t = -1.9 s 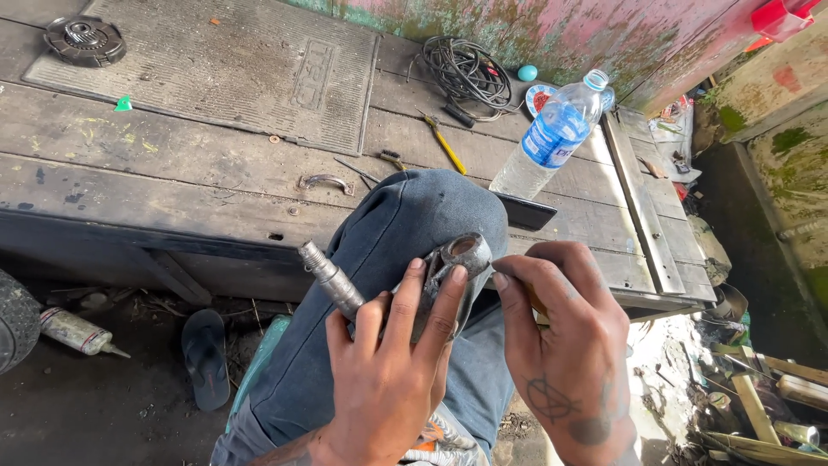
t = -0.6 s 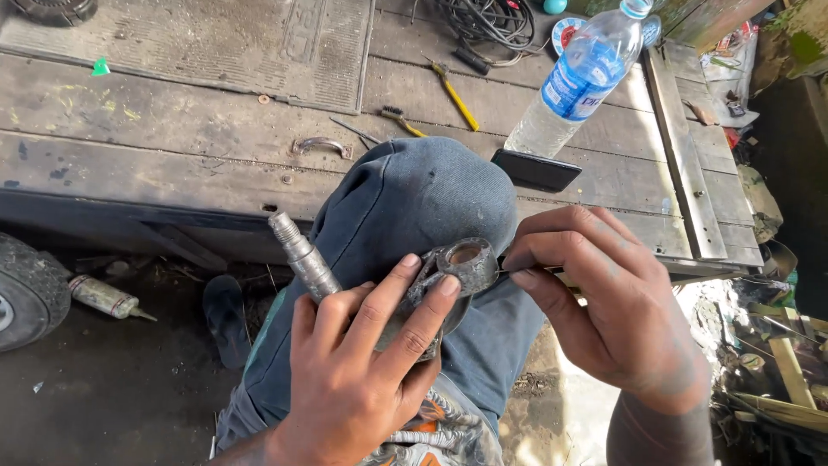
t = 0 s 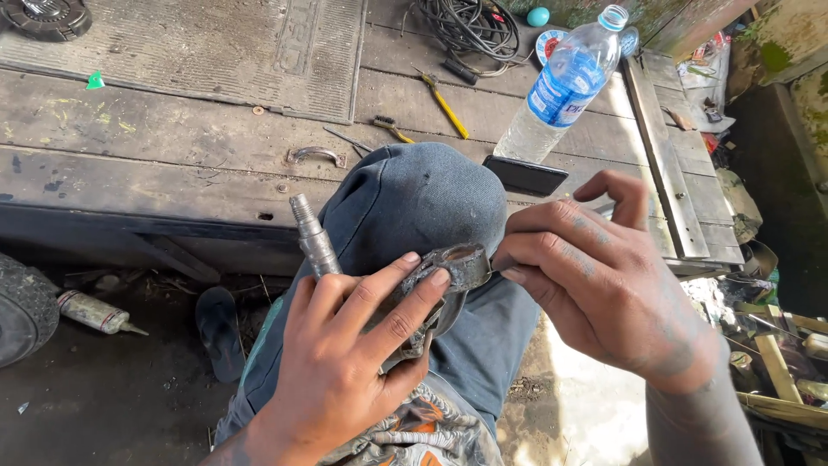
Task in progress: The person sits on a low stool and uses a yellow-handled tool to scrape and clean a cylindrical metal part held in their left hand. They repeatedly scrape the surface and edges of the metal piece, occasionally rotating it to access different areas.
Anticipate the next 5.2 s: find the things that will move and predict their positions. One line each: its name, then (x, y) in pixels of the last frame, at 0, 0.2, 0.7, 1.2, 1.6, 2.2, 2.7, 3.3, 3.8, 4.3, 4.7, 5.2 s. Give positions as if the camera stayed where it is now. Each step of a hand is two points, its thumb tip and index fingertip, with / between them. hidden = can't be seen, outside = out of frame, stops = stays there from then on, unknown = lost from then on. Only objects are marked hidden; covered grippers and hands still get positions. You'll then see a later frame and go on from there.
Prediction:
grey metal part with shaft: (417, 295) (416, 295) (422, 293) (422, 298) (424, 298) (424, 297) (429, 302) (425, 298) (431, 305) (428, 307) (422, 313) (361, 318)
yellow utility knife: (602, 232) (625, 221) (645, 223) (649, 223) (637, 238) (648, 246) (647, 241) (657, 261) (675, 269) (667, 281) (651, 315) (681, 293)
left hand: (424, 336)/(445, 279) (425, 340)/(442, 272) (425, 346)/(453, 275) (425, 342)/(455, 278) (424, 352)/(451, 280) (426, 349)/(454, 280) (428, 353)/(457, 287) (426, 350)/(454, 285) (425, 354)/(461, 287) (424, 358)/(462, 292) (430, 359)/(446, 281) (373, 377)/(392, 276)
right hand: (506, 261)/(503, 264) (503, 265)/(494, 257) (511, 275)/(505, 268) (506, 275)/(500, 274) (521, 286)/(515, 269) (514, 286)/(512, 277) (527, 297)/(514, 283) (511, 291)/(515, 287) (524, 299)/(527, 291) (507, 312)/(514, 310) (504, 322)/(507, 308) outside/(809, 292)

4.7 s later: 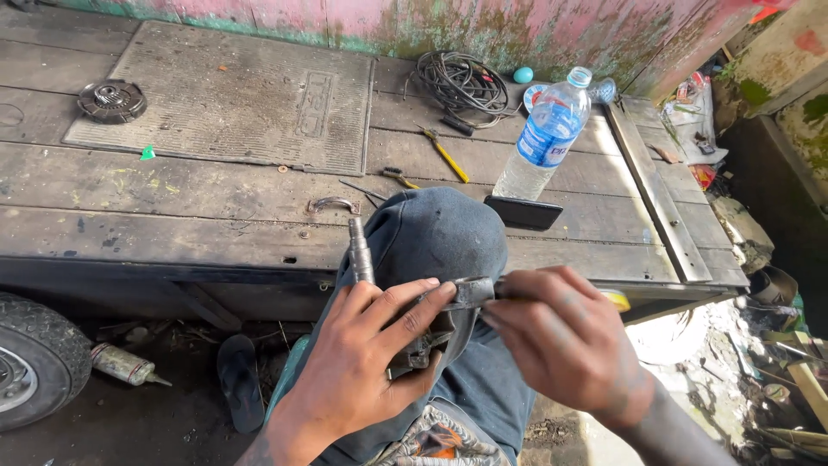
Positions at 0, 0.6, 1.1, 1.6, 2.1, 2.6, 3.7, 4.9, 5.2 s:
grey metal part with shaft: (433, 315) (385, 319) (318, 312) (282, 343) (411, 348) (408, 361) (394, 338) (383, 357) (380, 352)
yellow utility knife: (611, 300) (635, 284) (465, 303) (507, 357) (482, 370) (455, 357) (424, 364) (474, 391) (440, 385)
left hand: (442, 356)/(451, 286) (395, 369)/(408, 284) (316, 359)/(353, 283) (208, 352)/(339, 271) (380, 325)/(420, 289) (382, 332)/(417, 282) (410, 359)/(394, 349) (384, 361)/(409, 325) (372, 350)/(390, 303)
right hand: (499, 315)/(501, 305) (765, 295)/(726, 274) (519, 277)/(546, 237) (536, 304)/(535, 295) (501, 337)/(513, 331) (440, 360)/(447, 324) (422, 378)/(431, 360) (460, 393)/(471, 376) (425, 386)/(435, 375)

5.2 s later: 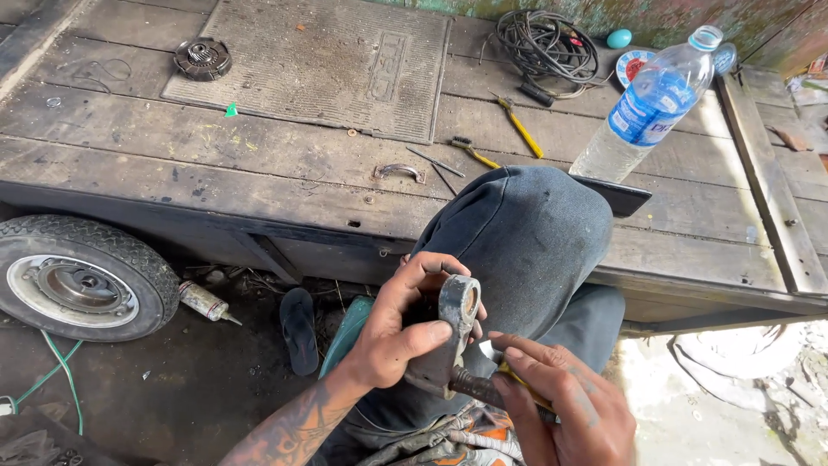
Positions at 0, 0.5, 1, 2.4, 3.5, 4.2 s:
yellow utility knife: (515, 373) (477, 347) (481, 353) (485, 343) (468, 340) (469, 345)
left hand: (446, 327)/(466, 280) (456, 343)/(476, 266) (467, 357)/(473, 284) (475, 344)/(474, 289) (462, 343)/(466, 281) (460, 349)/(468, 285)
right hand: (498, 372)/(510, 362) (483, 362)/(490, 351) (483, 374)/(490, 351) (487, 363)/(493, 339) (473, 362)/(478, 341) (473, 366)/(478, 348)

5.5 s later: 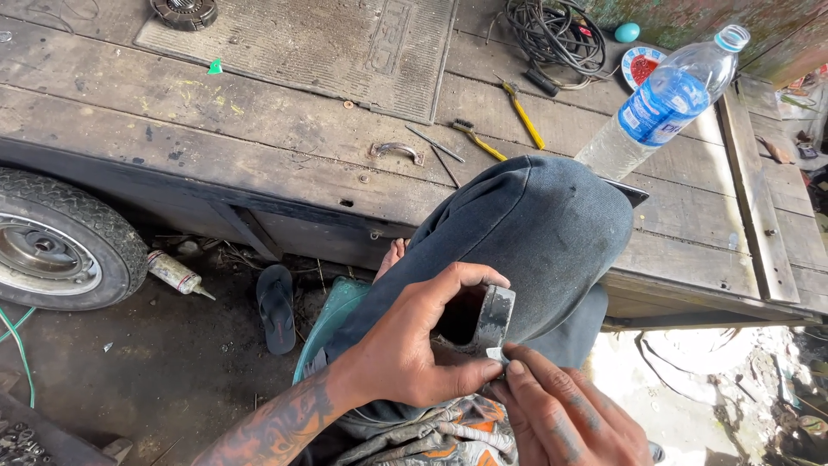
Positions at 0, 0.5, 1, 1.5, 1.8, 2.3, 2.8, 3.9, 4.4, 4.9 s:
yellow utility knife: (501, 360) (500, 350) (501, 353) (501, 350) (499, 345) (499, 351) (507, 343) (510, 341) (507, 345) (487, 361)
left hand: (498, 365)/(506, 289) (499, 357)/(501, 283) (497, 357)/(504, 288) (499, 357)/(501, 283) (496, 352)/(495, 280) (490, 354)/(501, 288) (502, 346)/(502, 286) (499, 342)/(498, 279) (497, 344)/(502, 280) (462, 369)/(503, 286)
right hand: (498, 378)/(513, 360) (494, 367)/(510, 356) (498, 373)/(513, 355) (491, 366)/(512, 356) (497, 368)/(509, 349) (502, 372)/(508, 357) (501, 358)/(517, 350) (509, 365)/(518, 348) (518, 370)/(514, 350) (494, 383)/(497, 367)

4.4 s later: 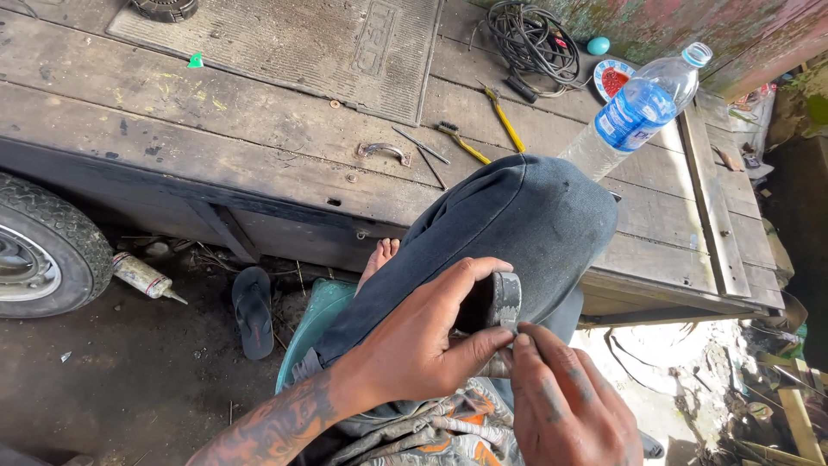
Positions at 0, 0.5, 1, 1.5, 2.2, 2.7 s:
yellow utility knife: (512, 331) (492, 348) (506, 348) (510, 346) (505, 353) (511, 329)
left hand: (507, 329)/(507, 270) (474, 354)/(509, 275) (496, 351)/(511, 255) (503, 343)/(519, 266) (497, 357)/(521, 272) (502, 329)/(515, 265)
right hand: (523, 355)/(519, 336) (500, 369)/(502, 354) (506, 367)/(515, 355) (517, 361)/(518, 348) (511, 374)/(514, 363) (513, 349)/(521, 335)

